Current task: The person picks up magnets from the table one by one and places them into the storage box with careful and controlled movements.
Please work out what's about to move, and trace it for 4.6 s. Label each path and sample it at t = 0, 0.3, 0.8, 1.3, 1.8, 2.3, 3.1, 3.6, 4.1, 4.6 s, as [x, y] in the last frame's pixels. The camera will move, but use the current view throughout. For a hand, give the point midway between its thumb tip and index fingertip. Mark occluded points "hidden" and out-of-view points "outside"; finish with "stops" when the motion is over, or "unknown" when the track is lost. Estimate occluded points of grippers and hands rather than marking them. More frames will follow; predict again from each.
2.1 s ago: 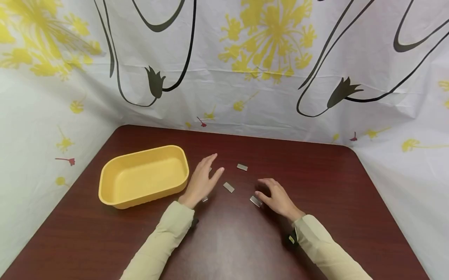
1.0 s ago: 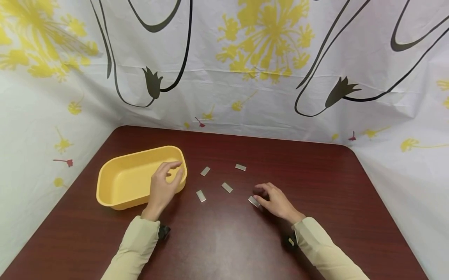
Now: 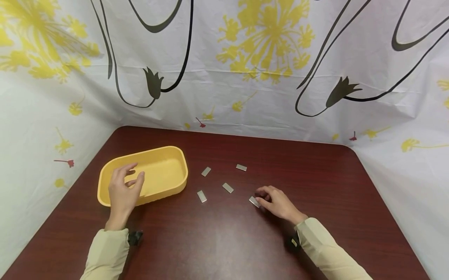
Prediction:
left hand: [144, 169] [137, 173] [121, 175] [111, 183] [104, 187] stops

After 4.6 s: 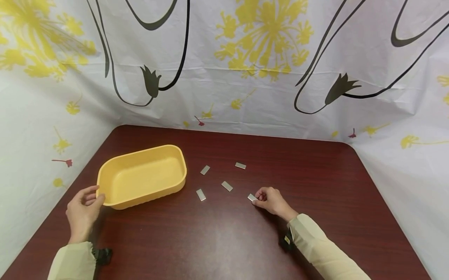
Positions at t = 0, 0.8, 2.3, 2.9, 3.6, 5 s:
small gray rectangular magnet: [253, 199] [253, 200] [255, 196] [251, 190] [234, 179] [189, 171]
right hand: [259, 201] [259, 202] [261, 200] [257, 193] [240, 183] [195, 175]

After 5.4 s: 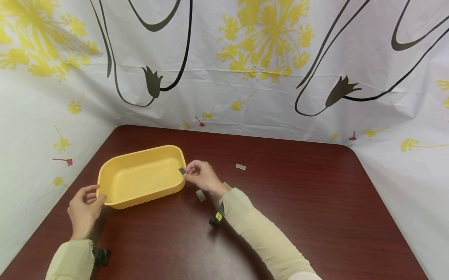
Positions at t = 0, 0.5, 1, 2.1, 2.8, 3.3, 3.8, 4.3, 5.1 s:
small gray rectangular magnet: [183, 171] [178, 172] [174, 171] [163, 166] [154, 165] stops
right hand: [189, 175] [184, 175] [180, 175] [168, 170] [159, 167] stops

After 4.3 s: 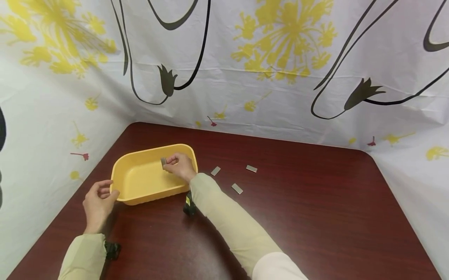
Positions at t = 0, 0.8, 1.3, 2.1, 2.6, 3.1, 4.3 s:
small gray rectangular magnet: [164, 163] [165, 163] [166, 165] [166, 166] [166, 167] [165, 174] [165, 174]

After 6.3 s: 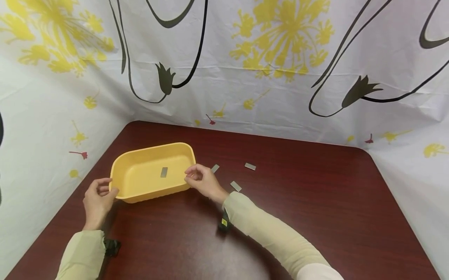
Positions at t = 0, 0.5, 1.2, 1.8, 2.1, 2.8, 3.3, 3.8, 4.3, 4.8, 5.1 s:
right hand: [189, 177] [195, 181] [204, 184] [210, 188] [213, 189] [218, 189] [223, 188] [229, 185] [233, 183] [237, 183] [240, 184]

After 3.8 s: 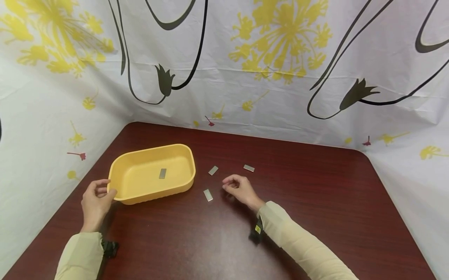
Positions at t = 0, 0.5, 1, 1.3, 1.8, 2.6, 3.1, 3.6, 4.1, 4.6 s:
right hand: [228, 186] [232, 185] [236, 185] [239, 186] [240, 186] [239, 188] stops

